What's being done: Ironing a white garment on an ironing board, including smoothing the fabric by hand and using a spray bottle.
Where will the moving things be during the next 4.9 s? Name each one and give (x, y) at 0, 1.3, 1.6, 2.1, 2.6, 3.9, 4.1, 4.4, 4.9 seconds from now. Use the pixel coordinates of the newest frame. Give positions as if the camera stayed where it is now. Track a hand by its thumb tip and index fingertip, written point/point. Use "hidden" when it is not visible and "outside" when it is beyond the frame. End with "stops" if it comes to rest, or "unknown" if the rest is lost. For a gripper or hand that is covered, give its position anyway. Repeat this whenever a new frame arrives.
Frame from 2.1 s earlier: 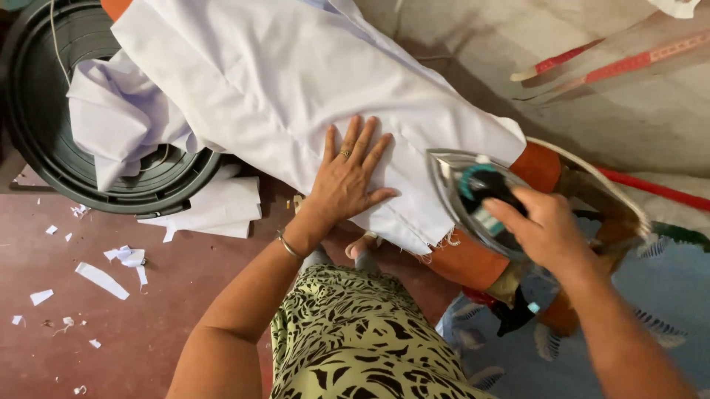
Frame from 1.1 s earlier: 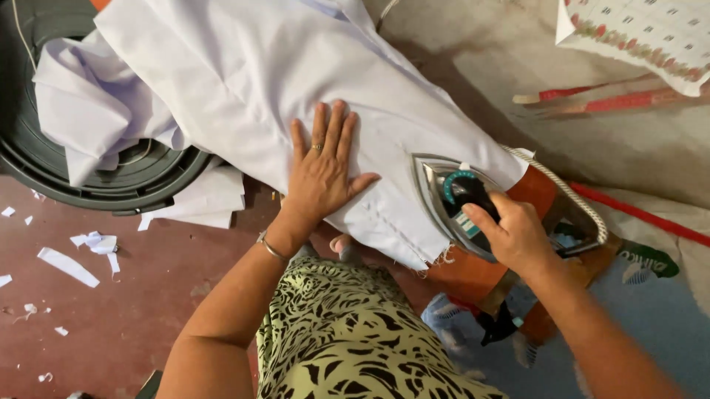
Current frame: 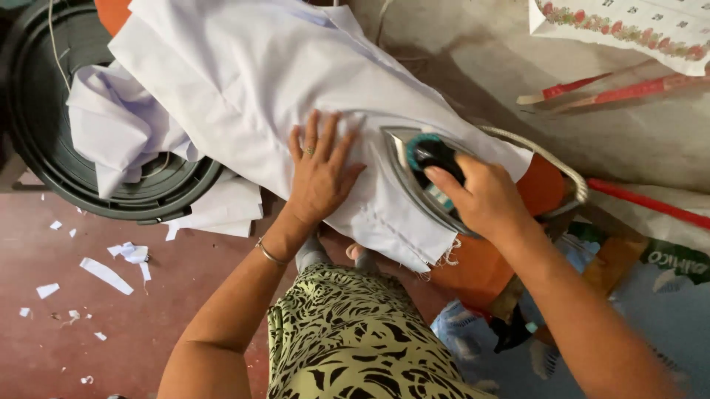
steel iron with black handle and teal dial: (438, 177) (477, 203) (464, 197) (448, 181) (435, 165) (461, 181) (464, 190) (461, 189) (422, 158)
left hand: (368, 165)/(355, 129) (388, 145)/(384, 133) (385, 141)/(382, 129) (385, 142)/(386, 121) (367, 125)/(380, 85) (399, 141)/(412, 126) (390, 161)/(403, 119) (380, 148)/(383, 90) (359, 120)/(365, 72)
right hand: (428, 170)/(457, 183) (475, 206)/(506, 225) (462, 198)/(494, 212) (445, 184)/(471, 195) (433, 173)/(461, 181) (448, 183)/(477, 193) (461, 197)/(486, 204) (459, 199)/(483, 203) (420, 161)/(439, 163)

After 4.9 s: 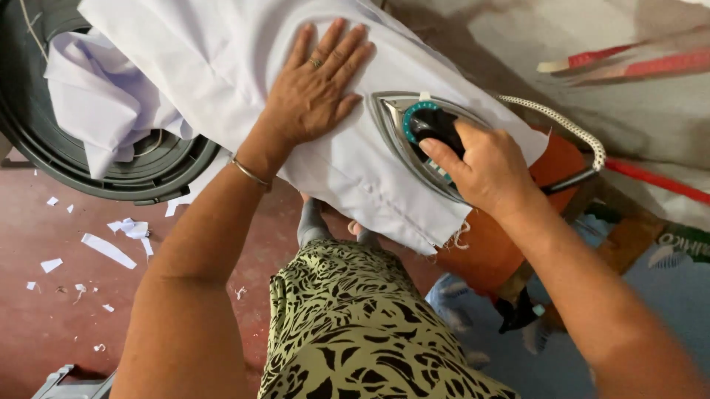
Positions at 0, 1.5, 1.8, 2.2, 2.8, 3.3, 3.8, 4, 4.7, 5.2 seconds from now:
steel iron with black handle and teal dial: (433, 142) (614, 280) (554, 269) (476, 254) (419, 226) (453, 240) (448, 243) (447, 243) (412, 226) (407, 224)
white garment: (316, 89) (316, 89) (316, 89) (316, 89) (316, 89) (311, 100) (306, 106) (306, 106) (297, 108) (289, 100)
left hand: (365, 99)/(372, 43) (472, 143)/(483, 91) (449, 131)/(457, 77) (367, 167)/(367, 112) (353, 150)/(354, 99) (375, 195)/(367, 189) (372, 189)/(365, 190) (374, 189)/(369, 190) (327, 194)/(324, 187) (323, 192)/(317, 186)
right hand: (432, 146)/(451, 147) (644, 269)/(626, 291) (573, 283)/(570, 294) (473, 273)/(489, 254) (409, 247)/(432, 242) (451, 257)/(477, 270) (443, 257)/(473, 270) (444, 258)/(474, 270) (405, 241)/(433, 248) (398, 239)/(427, 246)

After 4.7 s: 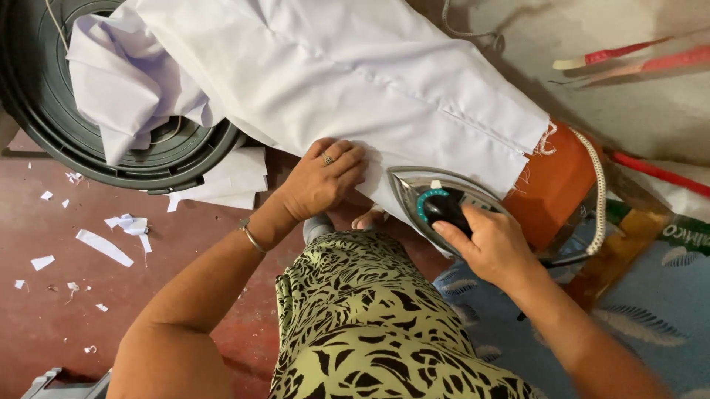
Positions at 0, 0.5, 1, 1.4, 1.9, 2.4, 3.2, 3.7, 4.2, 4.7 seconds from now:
steel iron with black handle and teal dial: (446, 208) (439, 206) (479, 224) (522, 233) (483, 217) (437, 201) (467, 224) (481, 232) (580, 253) (639, 256)
white garment: (344, 86) (336, 78) (345, 84) (350, 90) (354, 91) (344, 86) (347, 86) (346, 87) (368, 96) (368, 96)
left hand: (369, 173)/(363, 167) (365, 172)/(355, 167) (370, 178)/(363, 176) (395, 168)/(399, 163) (400, 187)/(395, 180) (364, 180)/(364, 172) (389, 178)/(379, 171) (356, 158)/(351, 157) (433, 203)/(446, 163) (473, 208)/(491, 163)
right hand: (441, 222)/(466, 230) (434, 220)/(459, 228) (479, 240)/(504, 253) (526, 241)/(540, 256) (473, 226)/(504, 235) (427, 218)/(455, 220) (459, 238)/(483, 245) (478, 238)/(504, 254) (592, 242)/(593, 267) (666, 230)/(645, 248)

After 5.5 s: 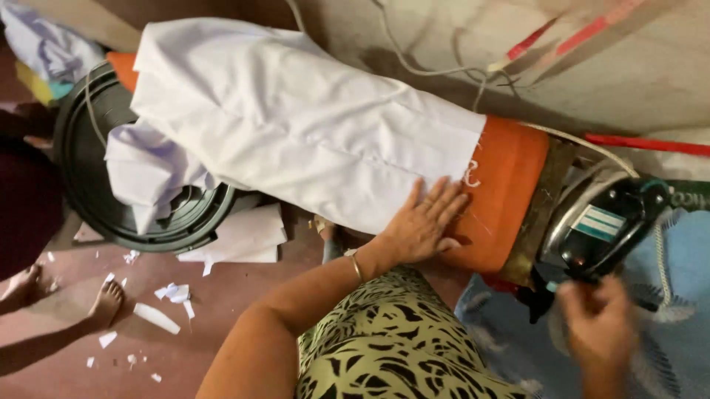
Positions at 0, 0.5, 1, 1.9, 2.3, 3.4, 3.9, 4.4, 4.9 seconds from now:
red spray bottle with black trigger: (519, 293) (523, 298) (510, 281) (476, 246) (452, 231) (359, 195) (322, 181) (293, 170) (357, 205)
left hand: (461, 245)/(464, 193) (453, 261)/(463, 204) (501, 323)/(503, 238) (440, 239)/(438, 187) (414, 221)/(401, 167) (335, 191)/(319, 138) (302, 176)/(287, 123) (278, 164)/(270, 115) (311, 181)/(302, 127)
right hand: (567, 285)/(602, 285) (542, 297)/(548, 295) (535, 292)/(531, 264) (456, 231)/(449, 217) (433, 215)/(425, 205) (342, 178)/(341, 174) (309, 168)/(308, 165) (281, 158)/(280, 150) (355, 197)/(348, 177)

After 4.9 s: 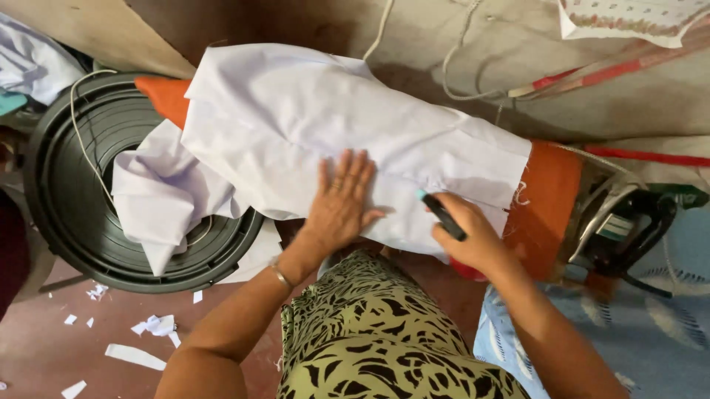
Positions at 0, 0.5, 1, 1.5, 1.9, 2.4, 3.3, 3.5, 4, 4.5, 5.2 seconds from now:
steel iron with black handle and teal dial: (621, 228) (621, 228) (621, 228) (621, 228) (621, 228) (620, 232) (466, 199) (438, 193) (414, 189) (396, 188) (347, 177)
red spray bottle with black trigger: (456, 239) (461, 238) (400, 223) (565, 302) (557, 287) (564, 291) stops
left hand: (389, 215)/(374, 161) (402, 211)/(406, 161) (346, 193)/(338, 152) (434, 220)/(437, 176) (473, 222)/(456, 178) (500, 247)/(500, 212) (400, 206)/(382, 162) (377, 193)/(359, 148) (239, 120)/(206, 110) (198, 110)/(195, 119) (203, 122)/(199, 111)
right hand: (440, 229)/(428, 210) (440, 224)/(439, 210) (382, 220)/(369, 190) (555, 279)/(572, 278) (544, 290)/(553, 284) (644, 226)/(639, 226) (459, 201)/(488, 198) (431, 193)/(463, 192) (412, 191)/(432, 192) (394, 190)/(405, 187) (342, 170)/(357, 165)

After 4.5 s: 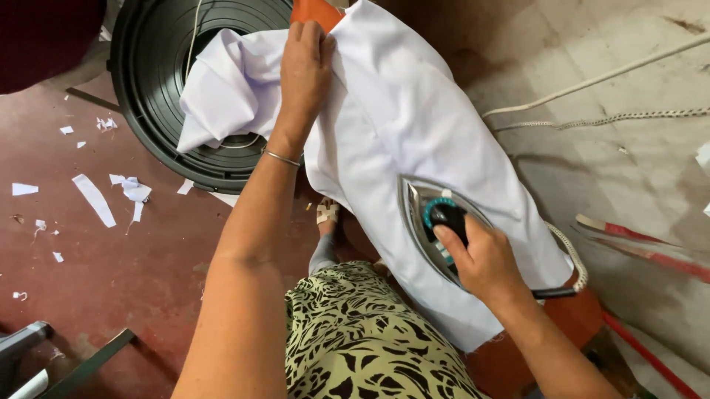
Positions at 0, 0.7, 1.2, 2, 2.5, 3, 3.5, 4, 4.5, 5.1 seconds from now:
steel iron with black handle and teal dial: (446, 231) (413, 190) (409, 181) (406, 183) (404, 179) (411, 192) (513, 306) (495, 286) (473, 264) (470, 260)
left hand: (331, 41)/(322, 46) (323, 53)/(328, 42) (330, 45)/(330, 41) (332, 41)/(328, 43) (333, 36)/(327, 40) (332, 35)/(326, 37) (373, 139)/(386, 121) (411, 226)/(414, 175) (380, 180)/(354, 131) (378, 179)/(351, 134)
right hand: (443, 231)/(450, 235) (416, 182)/(427, 187) (410, 173)/(421, 179) (409, 178)/(418, 177) (404, 165)/(413, 168) (409, 178)/(427, 193) (518, 295)/(529, 315) (486, 283)/(508, 297) (464, 256)/(481, 268) (468, 250)/(482, 262)

